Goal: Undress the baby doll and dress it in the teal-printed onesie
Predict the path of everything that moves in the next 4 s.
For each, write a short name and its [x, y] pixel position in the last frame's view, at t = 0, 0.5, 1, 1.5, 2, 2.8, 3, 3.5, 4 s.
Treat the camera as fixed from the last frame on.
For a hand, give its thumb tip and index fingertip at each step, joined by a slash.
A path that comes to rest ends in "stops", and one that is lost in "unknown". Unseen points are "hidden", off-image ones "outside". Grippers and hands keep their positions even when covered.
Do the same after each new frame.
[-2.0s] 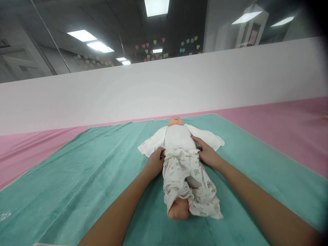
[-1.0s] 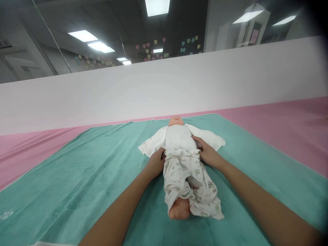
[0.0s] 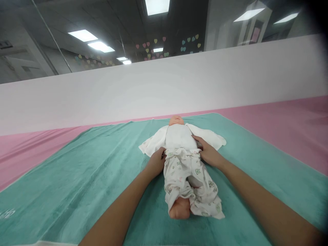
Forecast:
white printed baby pants: [188, 176] [187, 175] [187, 175] [188, 175] [185, 171] [187, 167] [188, 167] [185, 166] [186, 162]
left hand: [167, 155]/[168, 156] [167, 155]/[168, 156] [167, 154]/[168, 156] [165, 154]/[167, 145] [167, 146]/[167, 145] [164, 143]/[166, 140] [165, 144]/[167, 141] [167, 140]/[168, 141] [164, 139]/[164, 142]
right hand: [198, 152]/[192, 136] [199, 152]/[192, 136] [198, 152]/[192, 136] [199, 153]/[192, 138] [200, 153]/[193, 138] [199, 139]/[192, 136] [197, 139]/[194, 137] [195, 138]/[182, 130] [180, 130]/[178, 129]

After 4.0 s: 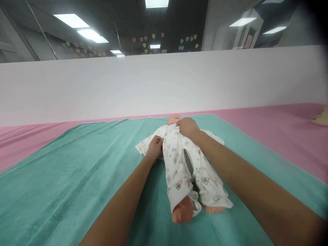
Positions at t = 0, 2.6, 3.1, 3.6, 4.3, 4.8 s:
white printed baby pants: [186, 164] [188, 165] [190, 165] [196, 173] [194, 173] [191, 173]
left hand: [164, 139]/[163, 143] [171, 144]/[171, 145] [180, 149]/[178, 141] [177, 147]/[175, 145] [169, 143]/[169, 140] [166, 141]/[166, 142]
right hand: [180, 130]/[177, 129] [200, 142]/[201, 142] [195, 142]/[198, 139] [196, 144]/[195, 139] [199, 140]/[197, 138] [194, 136]/[191, 138]

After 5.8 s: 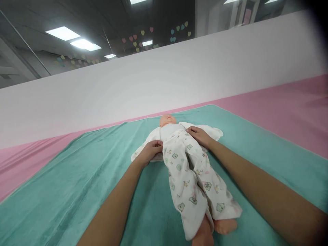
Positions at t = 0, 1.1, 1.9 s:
white printed baby pants: [191, 169] [186, 164] [186, 167]
left hand: [166, 147]/[164, 148] [158, 136]/[158, 135] [163, 131]/[162, 134]

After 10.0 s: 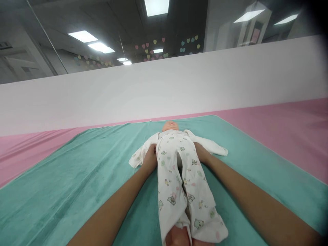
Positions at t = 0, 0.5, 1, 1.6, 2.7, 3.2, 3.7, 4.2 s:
white printed baby pants: [183, 177] [183, 176] [183, 176] [183, 176] [189, 196] [202, 235] [196, 219] [199, 208]
left hand: [162, 151]/[162, 148] [162, 153]/[162, 148] [161, 151]/[161, 148] [158, 148]/[161, 142] [173, 236]/[177, 235] outside/[177, 242] outside outside/[220, 232]
right hand: [187, 152]/[185, 153] [186, 149]/[188, 152] [188, 148]/[188, 151] [191, 139]/[187, 139] [206, 242]/[203, 241] outside outside [244, 232]/[238, 229]

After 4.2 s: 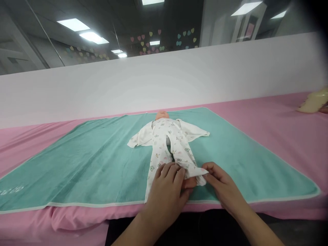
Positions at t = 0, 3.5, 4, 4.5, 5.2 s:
white printed baby pants: [171, 150] [161, 142] stops
left hand: [188, 187]/[188, 173] [159, 148]/[164, 146] [151, 151]/[153, 154] [148, 149]/[151, 150] [132, 134]/[134, 131]

